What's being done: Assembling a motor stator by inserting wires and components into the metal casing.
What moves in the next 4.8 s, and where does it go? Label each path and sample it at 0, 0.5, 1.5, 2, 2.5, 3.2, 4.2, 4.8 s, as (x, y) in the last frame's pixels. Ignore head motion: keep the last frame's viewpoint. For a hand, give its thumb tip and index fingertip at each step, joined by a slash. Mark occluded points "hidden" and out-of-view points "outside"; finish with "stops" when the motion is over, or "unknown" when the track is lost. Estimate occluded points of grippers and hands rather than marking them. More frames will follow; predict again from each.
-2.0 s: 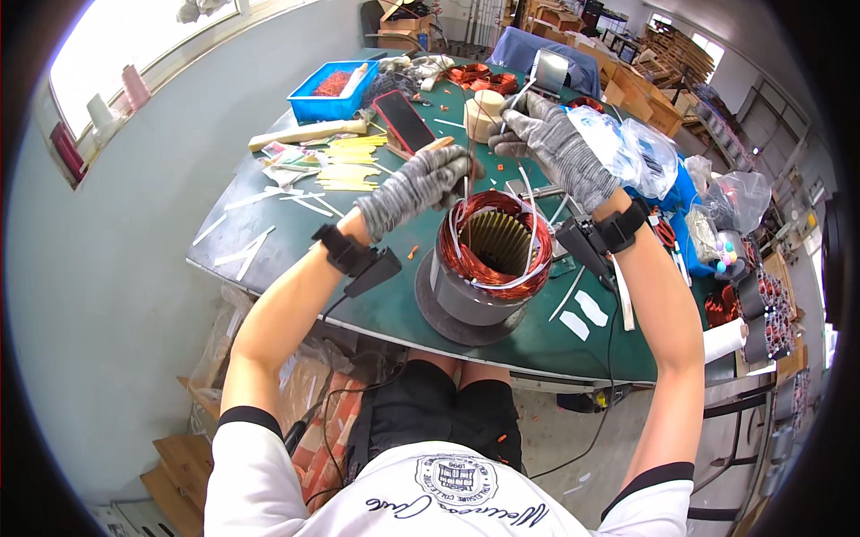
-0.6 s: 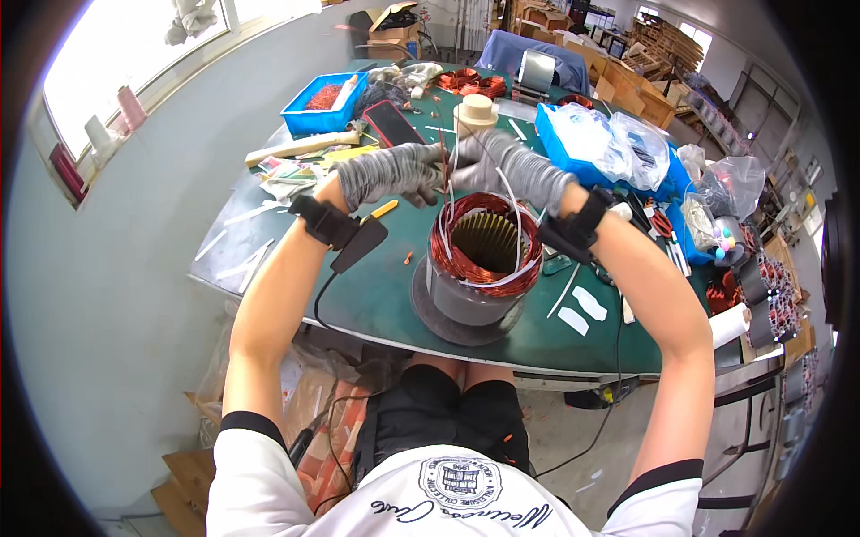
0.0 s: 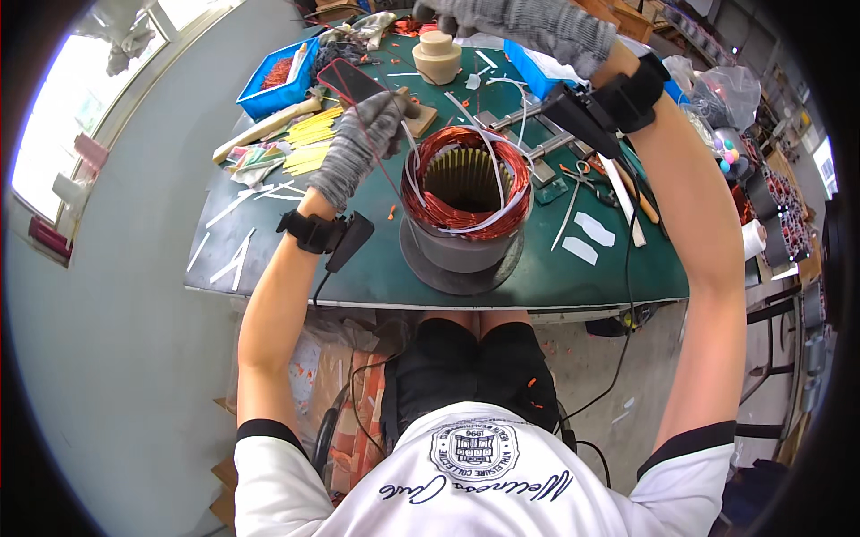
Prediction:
white thread spool: (752, 239) (752, 239) (752, 239) (752, 239) (736, 246) (763, 225) (738, 220) (753, 199)
length of white string: hidden hidden hidden hidden hidden (715, 263) (715, 263) (662, 261)
sleeved copper lead wire: (375, 150) (352, 163) (475, 213) stops
left hand: (406, 108)/(416, 114) (426, 150)/(430, 127) (584, 349)/(601, 333) (589, 315)/(596, 312) (539, 337)/(547, 335) (538, 344)/(548, 343) (673, 254)/(663, 227) (621, 238)/(620, 215)
right hand: outside/(409, 1) (556, 51)/(537, 53) (665, 310)/(667, 311) (678, 266)/(679, 266) (762, 225)/(768, 227) (794, 207)/(795, 201) (783, 206)/(775, 182) (783, 165)/(780, 154)

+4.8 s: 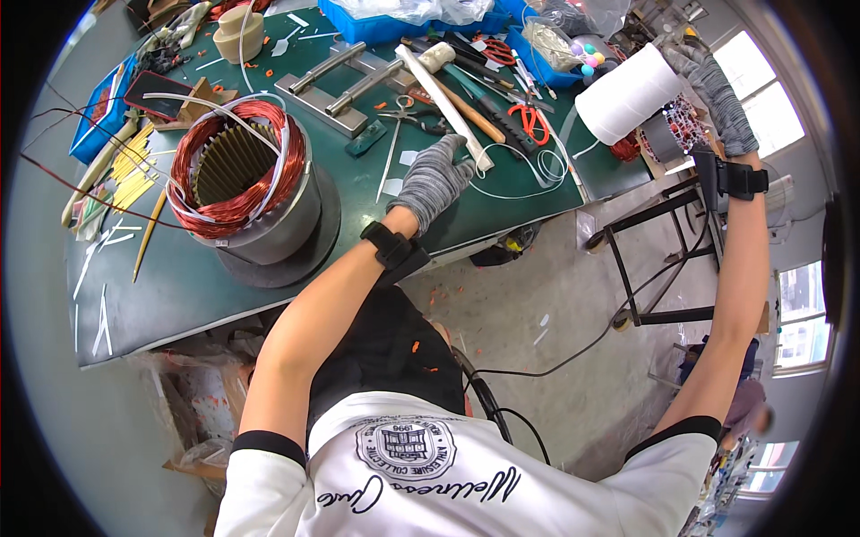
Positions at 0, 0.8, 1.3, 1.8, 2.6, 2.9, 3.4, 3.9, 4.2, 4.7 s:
white thread spool: (628, 94) (637, 111) (626, 119) (611, 134) stops
length of white string: (527, 177) (526, 178) (524, 178) (528, 183) (518, 181) (515, 181) (504, 238) (385, 311) (456, 392) (411, 344)
left hand: (466, 164)/(461, 140) (474, 214)/(473, 202) (469, 220)/(470, 207) (472, 226)/(475, 211) (468, 226)/(469, 213) (450, 200)/(455, 184) (440, 253)/(447, 274) (92, 396)/(87, 386) (84, 411)/(78, 402) (142, 383)/(148, 367)
right hand: (665, 55)/(659, 46) (685, 78)/(674, 71) (664, 88)/(660, 88) (629, 108)/(637, 112) (554, 145)/(562, 136) (565, 211)/(563, 211) (519, 232)/(517, 226) (705, 171)/(709, 165) (723, 249)/(727, 253) (623, 161)/(615, 151)

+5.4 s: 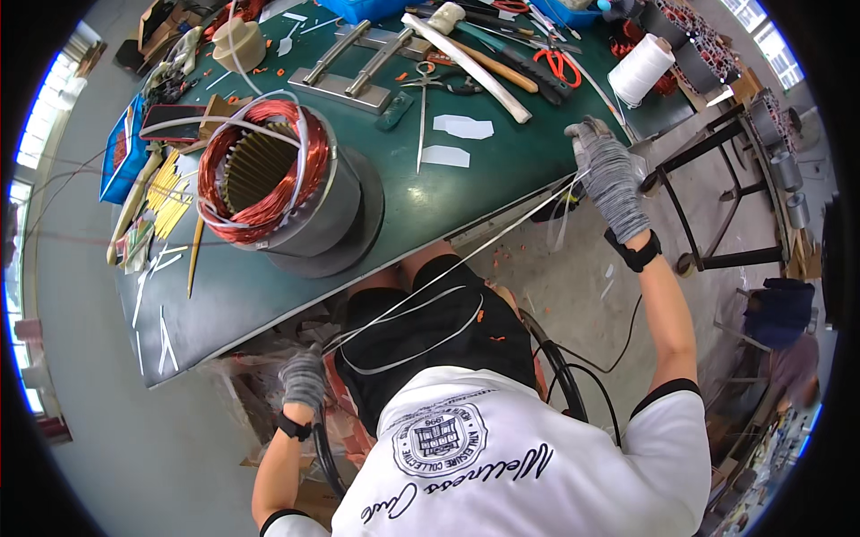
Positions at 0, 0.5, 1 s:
length of white string: (464, 262) (536, 201) (500, 217)
left hand: (323, 362)/(316, 348) (542, 210)/(546, 204) (497, 224)/(499, 227)
right hand: (578, 141)/(573, 131) (541, 171)/(540, 160) (545, 81)/(552, 56)

